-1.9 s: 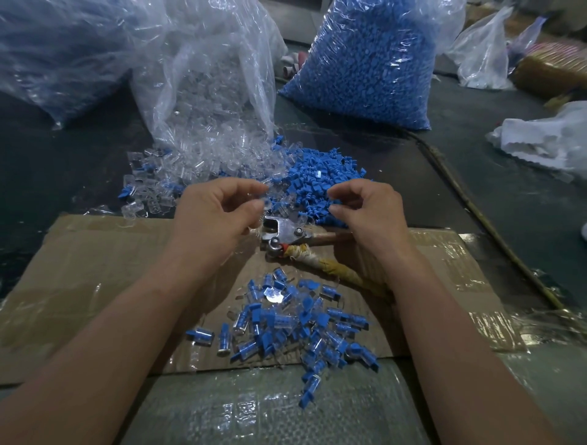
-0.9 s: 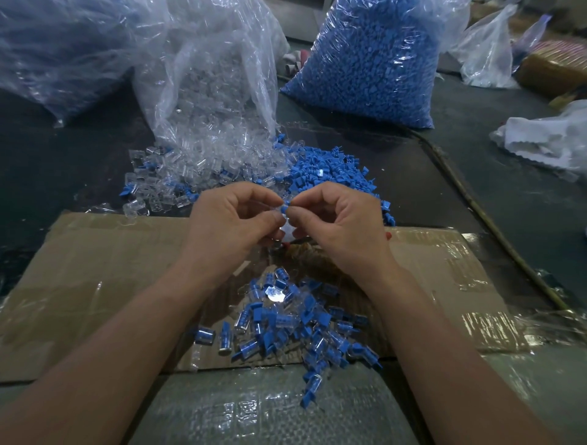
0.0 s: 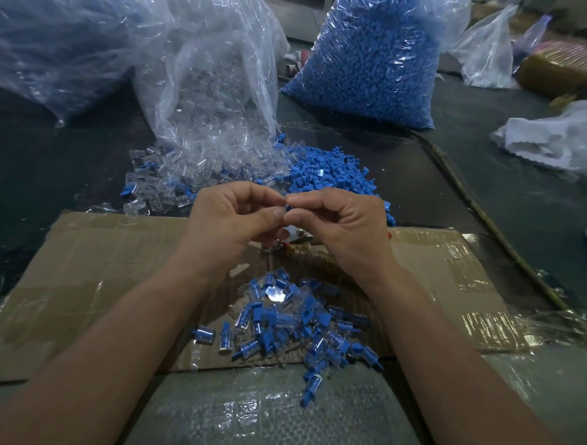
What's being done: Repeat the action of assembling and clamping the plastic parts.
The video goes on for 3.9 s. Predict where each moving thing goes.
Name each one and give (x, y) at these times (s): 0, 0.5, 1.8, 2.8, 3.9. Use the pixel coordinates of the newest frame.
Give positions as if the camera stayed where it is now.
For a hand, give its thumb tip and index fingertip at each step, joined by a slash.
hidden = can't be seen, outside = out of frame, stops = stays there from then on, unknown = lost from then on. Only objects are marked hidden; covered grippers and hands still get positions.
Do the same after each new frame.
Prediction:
metal pliers with wrapped handle: (301, 250) (301, 250) (310, 250) (312, 240) (307, 201)
clear plastic housing: (284, 213) (284, 216) (270, 204) (267, 200) (257, 187)
small blue plastic insert: (287, 207) (290, 215) (274, 201) (271, 198) (255, 181)
left hand: (289, 215)/(288, 206) (286, 220)/(287, 210) (273, 209)/(272, 203) (268, 201)/(265, 198) (255, 187)/(256, 181)
right hand: (284, 216)/(288, 180) (288, 218)/(285, 197) (320, 262)/(314, 220) (323, 262)/(312, 223) (304, 220)/(308, 200)

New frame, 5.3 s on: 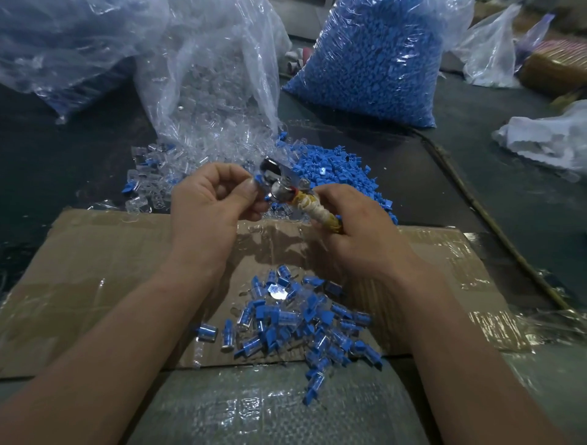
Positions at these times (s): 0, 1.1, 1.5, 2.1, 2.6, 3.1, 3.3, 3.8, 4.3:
metal pliers with wrapped handle: (309, 203) (312, 246) (318, 252) stops
clear plastic housing: hidden hidden hidden hidden hidden (256, 188) (257, 191) (279, 205) (285, 211)
small blue plastic insert: hidden hidden hidden hidden hidden (324, 205) (330, 198) (297, 202) (293, 211)
left hand: (253, 185)/(257, 180) (267, 201)/(270, 202) (253, 204)/(263, 184) (256, 196)/(264, 169) (273, 185)/(283, 159) (257, 180)/(259, 167) (257, 189)/(260, 177) (274, 217)/(285, 203) (283, 210)/(291, 208)
right hand: (314, 224)/(305, 191) (311, 260)/(309, 224) (320, 206)/(319, 202) (319, 210)/(313, 200) (314, 211)/(314, 205) (319, 201)/(315, 202) (325, 195)/(325, 198) (299, 202)/(301, 202) (294, 211)/(295, 210)

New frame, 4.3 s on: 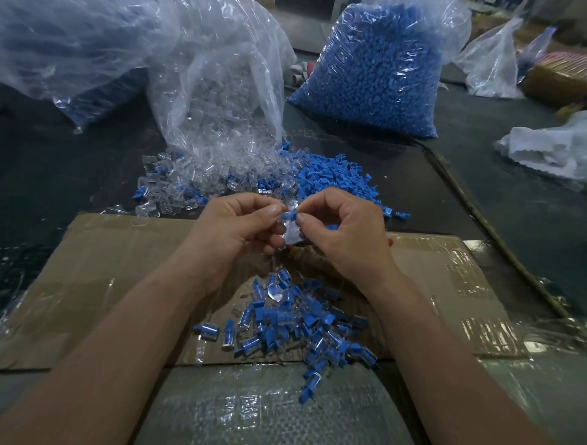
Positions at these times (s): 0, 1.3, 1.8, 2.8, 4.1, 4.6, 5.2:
metal pliers with wrapped handle: (307, 251) (307, 251) (307, 251) (307, 251) (312, 253) (314, 230) (310, 213)
clear plastic housing: (284, 216) (287, 216) (280, 217) (284, 223) (269, 211) (264, 202) (266, 198)
small blue plastic insert: (293, 216) (292, 215) (284, 216) (289, 222) (271, 208) (263, 197) (264, 193)
left hand: (282, 214)/(291, 213) (289, 219)/(292, 213) (281, 221)/(281, 215) (288, 231)/(290, 225) (274, 216)/(270, 207) (264, 207)/(262, 200) (260, 202)/(261, 196)
right hand: (293, 216)/(294, 215) (289, 224)/(292, 214) (273, 230)/(278, 211) (284, 229)/(280, 201) (312, 283)/(313, 229) (330, 243)/(328, 241) (302, 234)/(315, 219)

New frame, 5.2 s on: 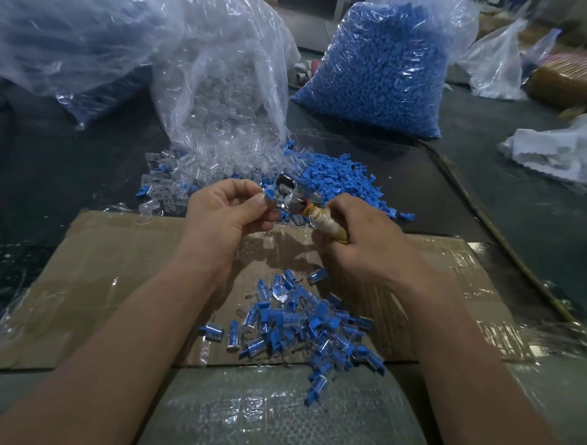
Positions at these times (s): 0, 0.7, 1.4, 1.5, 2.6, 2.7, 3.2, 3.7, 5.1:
metal pliers with wrapped handle: (316, 214) (315, 218) (310, 218) (309, 218) (322, 247) (323, 247) (325, 250) (318, 252) (318, 252)
clear plastic housing: hidden hidden hidden hidden hidden hidden hidden (268, 222) (285, 216)
left hand: (266, 201)/(267, 196) (272, 204)/(272, 198) (267, 199)/(269, 195) (265, 199)/(267, 193) (288, 227)/(293, 224) (265, 208)/(272, 199) (272, 210)/(284, 194) (256, 210)/(272, 200) (302, 232)/(304, 201)
right hand: (307, 235)/(321, 219) (309, 240)/(317, 226) (300, 235)/(312, 229) (298, 234)/(309, 228) (318, 279)/(316, 228) (318, 280)/(317, 223) (317, 253)/(317, 224) (336, 220)/(335, 210) (293, 215)/(297, 206)

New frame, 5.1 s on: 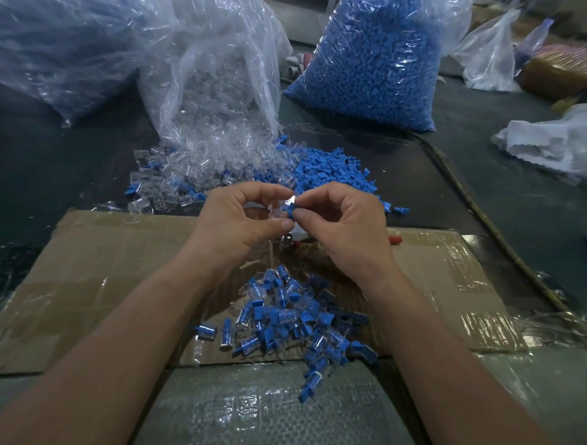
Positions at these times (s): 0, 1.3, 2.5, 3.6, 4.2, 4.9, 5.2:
metal pliers with wrapped handle: (307, 246) (307, 246) (307, 246) (307, 246) (307, 246) (314, 230) (324, 197)
clear plastic housing: (278, 212) (276, 197) (285, 210) (289, 214) (273, 203) (269, 198) (265, 195)
small blue plastic insert: (290, 210) (294, 206) (291, 208) (295, 212) (277, 198) (267, 193) (264, 189)
left hand: (296, 228)/(297, 196) (268, 196)/(277, 190) (290, 211)/(293, 205) (290, 217)/(293, 211) (273, 205)/(274, 199) (263, 201)/(264, 193) (261, 195)/(260, 189)
right hand: (287, 211)/(290, 202) (295, 207)/(293, 195) (278, 217)/(290, 202) (292, 217)/(293, 187) (316, 214)/(323, 209) (331, 243)/(328, 236) (326, 217)/(332, 206)

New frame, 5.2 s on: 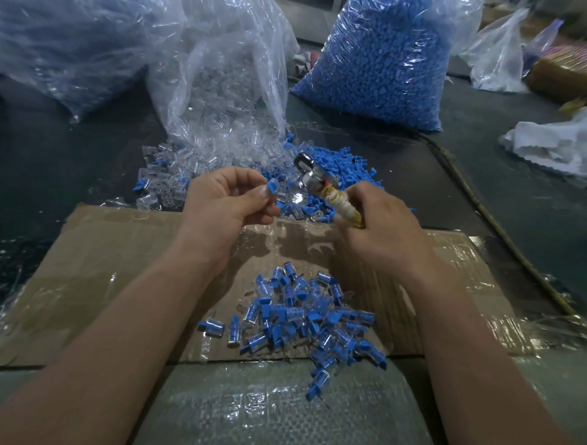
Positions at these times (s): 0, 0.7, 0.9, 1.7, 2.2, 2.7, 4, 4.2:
metal pliers with wrapped handle: (335, 195) (317, 208) (317, 210) (315, 210) (326, 227) (327, 243) (327, 252) (327, 252)
small blue plastic insert: (272, 186) (271, 185) (272, 185) (270, 185) (302, 264) hidden hidden hidden
left hand: (269, 193)/(269, 187) (268, 191)/(270, 184) (270, 191)/(272, 184) (265, 190)/(270, 184) (300, 259)/(308, 252) (309, 265)/(307, 262) (266, 209)/(276, 192) (264, 211)/(272, 197)
right hand: (333, 216)/(339, 204) (310, 226)/(322, 214) (311, 229)/(320, 218) (311, 229)/(313, 215) (322, 249)/(325, 221) (321, 274)/(319, 222) (346, 203)/(339, 200) (332, 205)/(323, 196)

